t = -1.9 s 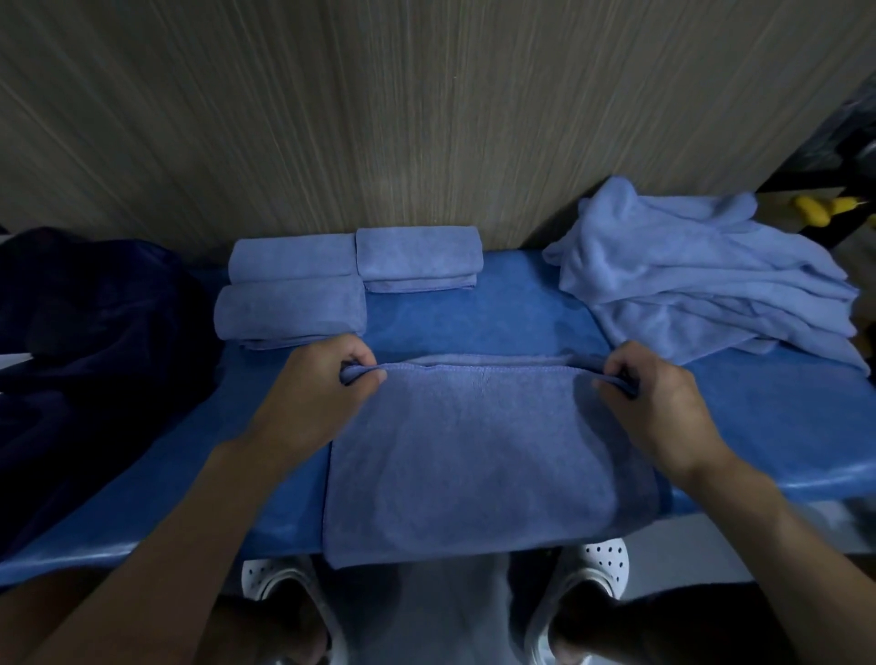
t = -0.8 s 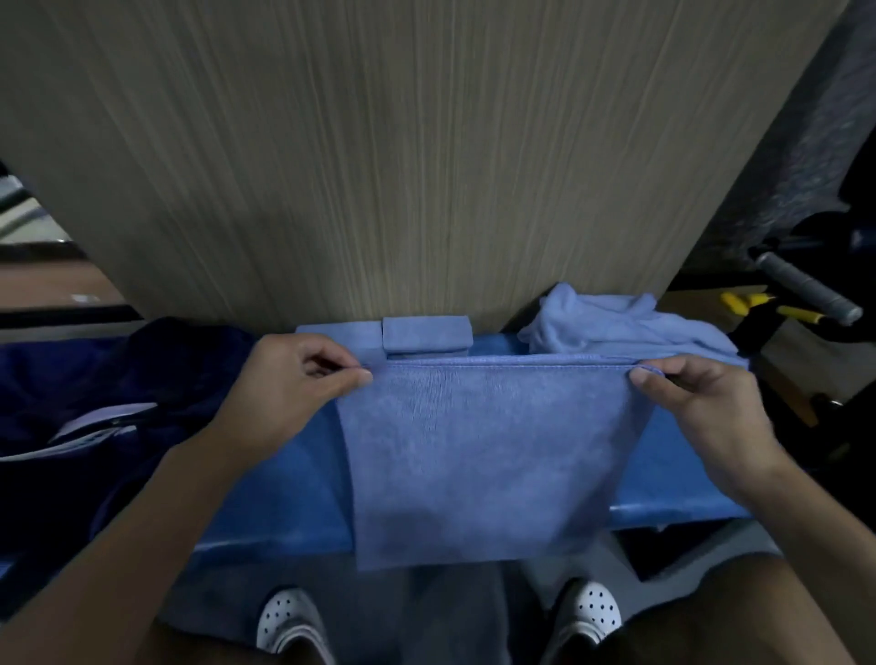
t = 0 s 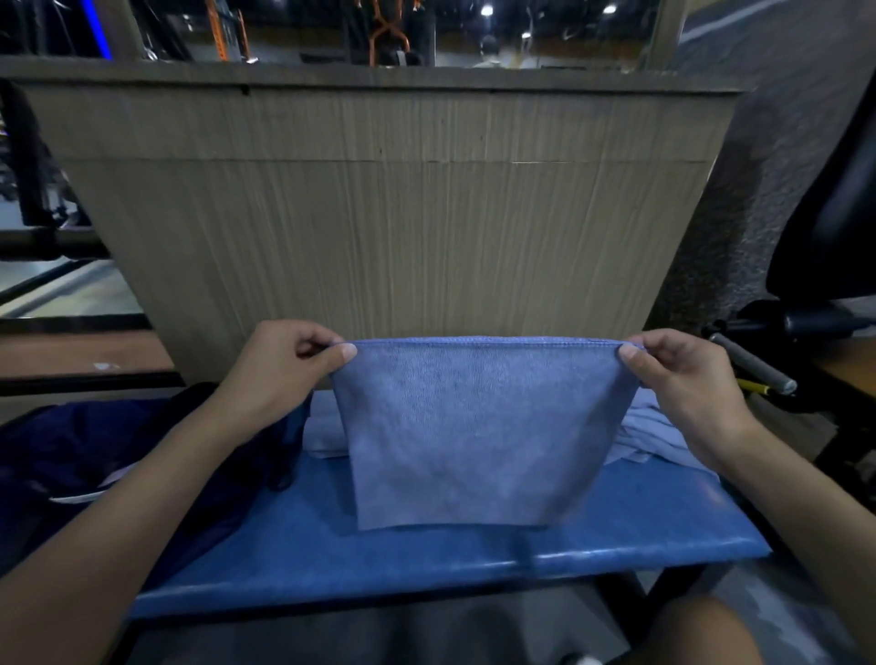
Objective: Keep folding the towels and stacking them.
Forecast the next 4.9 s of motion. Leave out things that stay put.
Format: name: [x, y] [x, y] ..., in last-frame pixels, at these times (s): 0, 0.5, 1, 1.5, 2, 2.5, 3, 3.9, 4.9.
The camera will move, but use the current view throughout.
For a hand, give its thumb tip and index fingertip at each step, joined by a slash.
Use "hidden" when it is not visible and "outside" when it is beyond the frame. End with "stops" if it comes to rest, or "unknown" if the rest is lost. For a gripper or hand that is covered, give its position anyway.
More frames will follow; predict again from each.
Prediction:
light blue towel: [476, 431] [481, 439] [480, 429] [487, 444] [487, 477] [470, 393] [467, 539] [465, 516] [458, 512]
left hand: [351, 347]/[352, 352] [349, 343]/[354, 354] [350, 344]/[354, 355] [347, 349]/[358, 354] [355, 395]/[348, 402] [344, 351]/[347, 356] [346, 565]/[345, 569] [370, 474]/[364, 496] [380, 458]/[379, 453]
right hand: [620, 345]/[618, 351] [626, 338]/[620, 343] [627, 339]/[626, 358] [636, 345]/[635, 359] [634, 391]/[637, 408] [609, 355]/[608, 363] [605, 559]/[608, 568] [547, 472]/[549, 483] [535, 475]/[540, 463]

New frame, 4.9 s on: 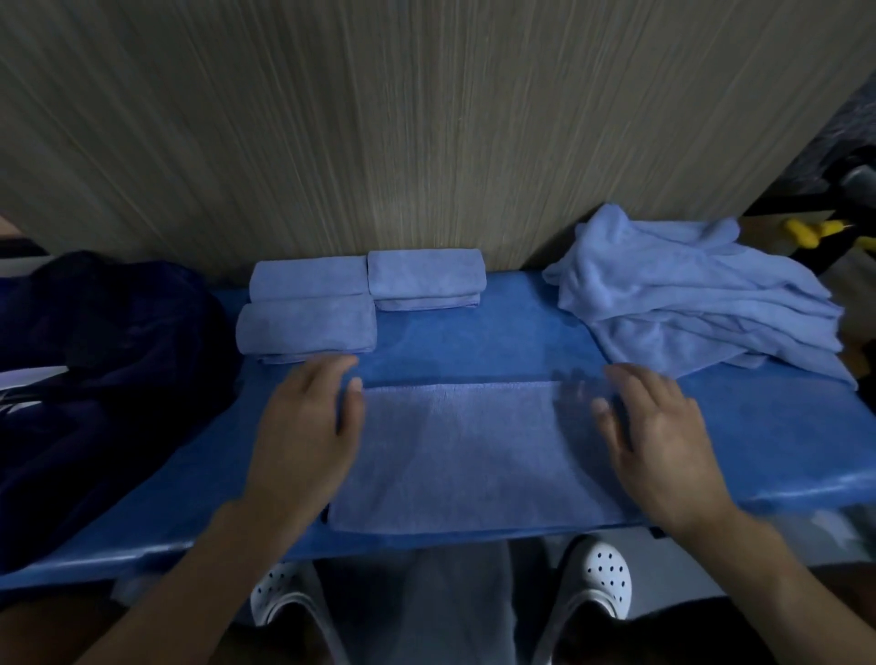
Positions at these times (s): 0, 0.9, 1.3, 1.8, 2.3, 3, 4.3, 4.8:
light blue towel: [479, 457] [494, 456] [498, 456] [472, 467] [470, 461] [452, 448] [499, 444] [498, 449]
left hand: [351, 377]/[353, 366] [492, 474]/[489, 413] [434, 461]/[429, 404] [428, 446]/[427, 422] [451, 442]/[452, 401] [408, 364]/[390, 382] [450, 348]/[450, 337] [446, 356]/[458, 344]
right hand: [602, 400]/[606, 376] [518, 454]/[520, 414] [568, 443]/[578, 407] [539, 448]/[540, 418] [506, 431]/[509, 403] [503, 358]/[516, 343] [540, 358]/[544, 358] [542, 365]/[540, 350]

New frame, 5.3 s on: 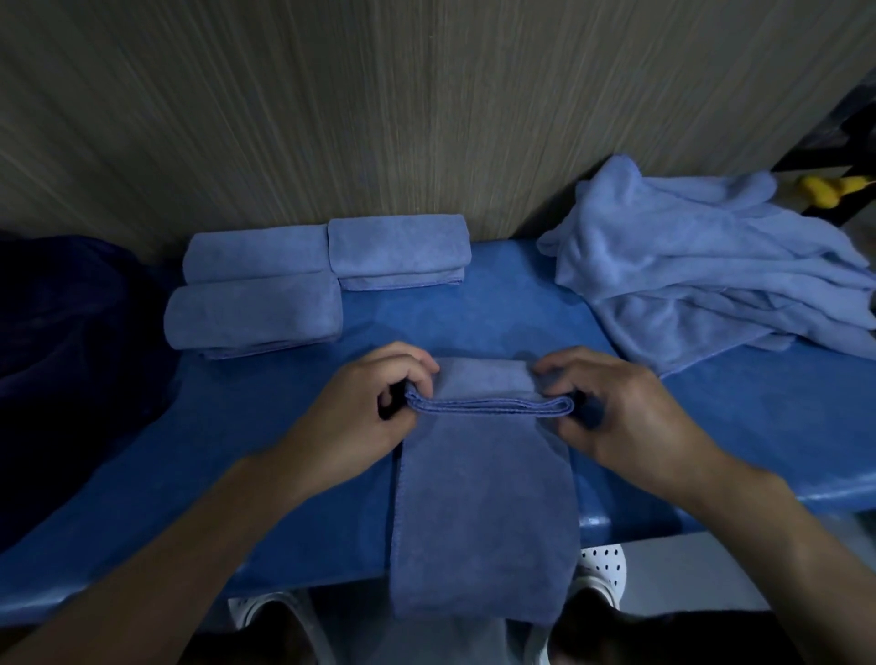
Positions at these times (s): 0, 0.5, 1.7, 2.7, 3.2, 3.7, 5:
light blue towel: [486, 480] [485, 482] [484, 473] [479, 419] [486, 446] [453, 398] [408, 299]
left hand: [412, 407]/[427, 404] [437, 419]/[429, 415] [448, 406]/[431, 400] [428, 406]/[440, 367] [459, 469]/[473, 406] [427, 417]/[427, 359] [368, 308]/[362, 286]
right hand: [549, 417]/[552, 407] [535, 416]/[556, 422] [535, 400]/[544, 408] [526, 417]/[530, 367] [527, 461]/[520, 402] [489, 430]/[489, 359] [520, 277]/[529, 265]

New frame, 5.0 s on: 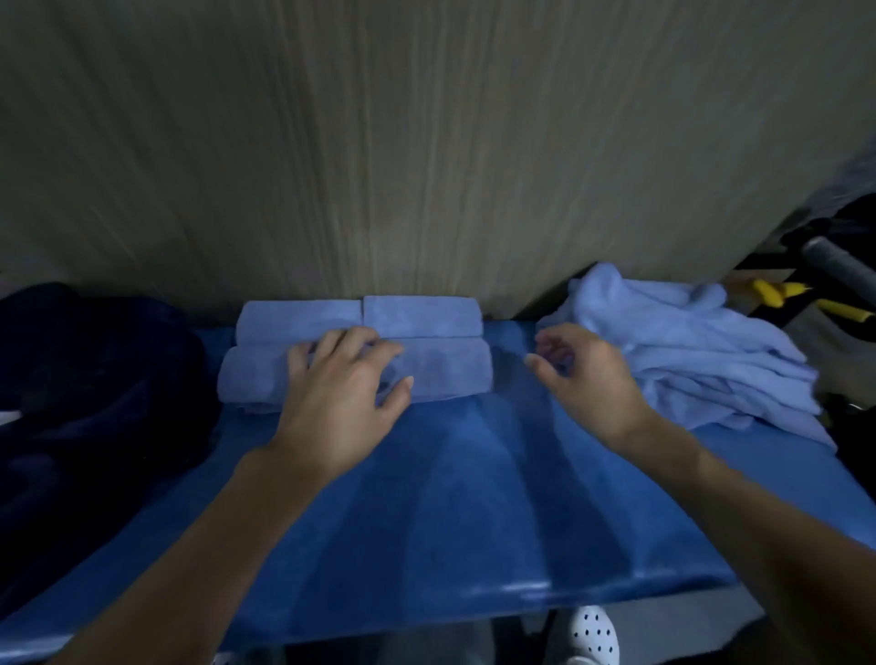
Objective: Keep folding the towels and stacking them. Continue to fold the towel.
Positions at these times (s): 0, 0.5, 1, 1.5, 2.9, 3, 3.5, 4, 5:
light blue towel with YOGA FITNESS logo: [682, 337] [682, 337] [664, 329] [742, 280] [482, 500] [484, 501] [507, 425] [501, 384] [515, 379]
left hand: [407, 376]/[396, 356] [571, 332]/[558, 320] [586, 344]/[577, 344] [652, 229]/[651, 230] [344, 510]/[313, 557] [339, 506]/[327, 529] [223, 263]/[225, 292] [28, 21]/outside [22, 123]/outside
right hand: [528, 356]/[535, 345] [641, 298]/[650, 283] [704, 262]/[715, 272] outside [620, 540]/[644, 493] [617, 563]/[630, 546] [788, 345]/[808, 324] outside outside

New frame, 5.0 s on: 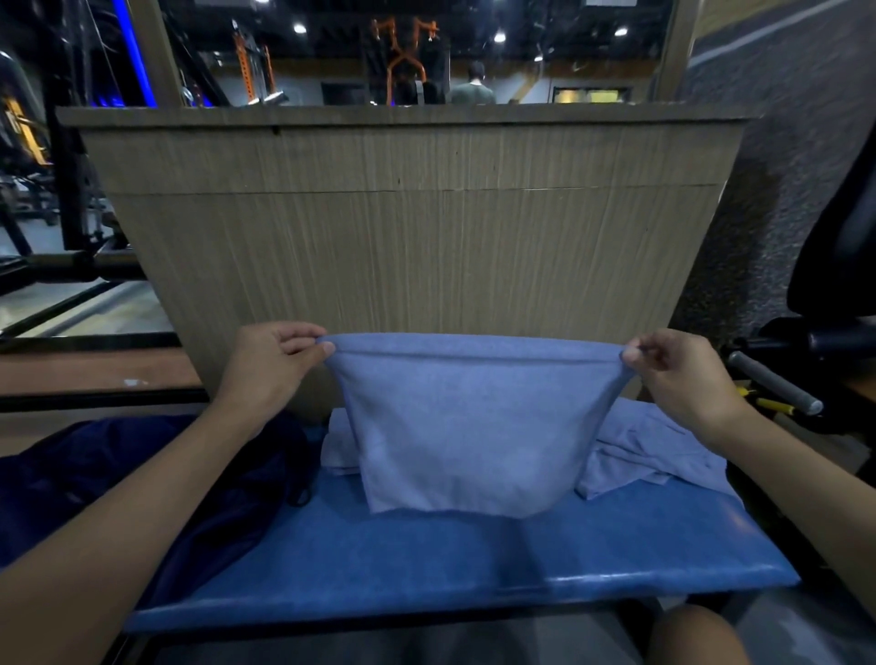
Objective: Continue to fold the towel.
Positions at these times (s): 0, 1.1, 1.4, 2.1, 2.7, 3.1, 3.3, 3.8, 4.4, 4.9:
light blue towel with YOGA FITNESS logo: [472, 422] [469, 428] [463, 501] [458, 547] [465, 555] [465, 551] [464, 551] [465, 549] [465, 548] [469, 532]
left hand: [332, 344]/[329, 335] [338, 376]/[336, 380] [351, 498]/[346, 504] [387, 526]/[389, 517] [402, 509]/[396, 498] [391, 509]/[387, 505] [391, 509]/[384, 508] [390, 508]/[386, 504] [391, 508]/[387, 507] [384, 481]/[379, 480]
right hand: [626, 350]/[623, 358] [611, 375]/[607, 385] [600, 503]/[596, 513] [537, 545]/[530, 528] [530, 515]/[529, 497] [526, 510]/[536, 504] [527, 512]/[541, 513] [529, 507]/[529, 501] [529, 498]/[531, 500] [552, 486]/[559, 487]

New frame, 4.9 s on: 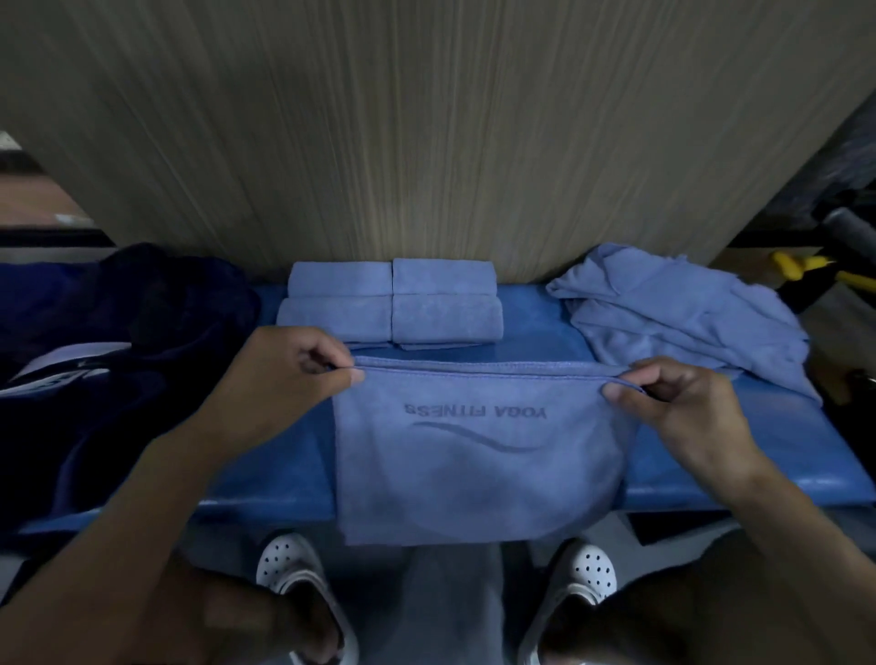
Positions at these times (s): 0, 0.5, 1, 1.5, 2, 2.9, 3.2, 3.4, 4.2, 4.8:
light blue towel with YOGA FITNESS logo: [482, 450] [526, 461] [573, 509] [561, 485] [546, 511] [542, 559] [518, 474] [535, 347] [488, 488] [482, 443]
left hand: [358, 377]/[350, 378] [288, 329]/[282, 307] [267, 291]/[260, 260] [267, 313]/[254, 305] [265, 328]/[244, 329] [212, 385]/[226, 367] [267, 286]/[263, 283] [221, 220]/[236, 217] [323, 501]/[324, 514] [370, 375]/[369, 388]
right hand: [604, 389]/[615, 392] [766, 360]/[790, 357] outside [851, 359]/outside [831, 360]/outside outside [824, 320]/[838, 338] outside/[875, 282] [663, 508]/[671, 532] [599, 390]/[604, 406]

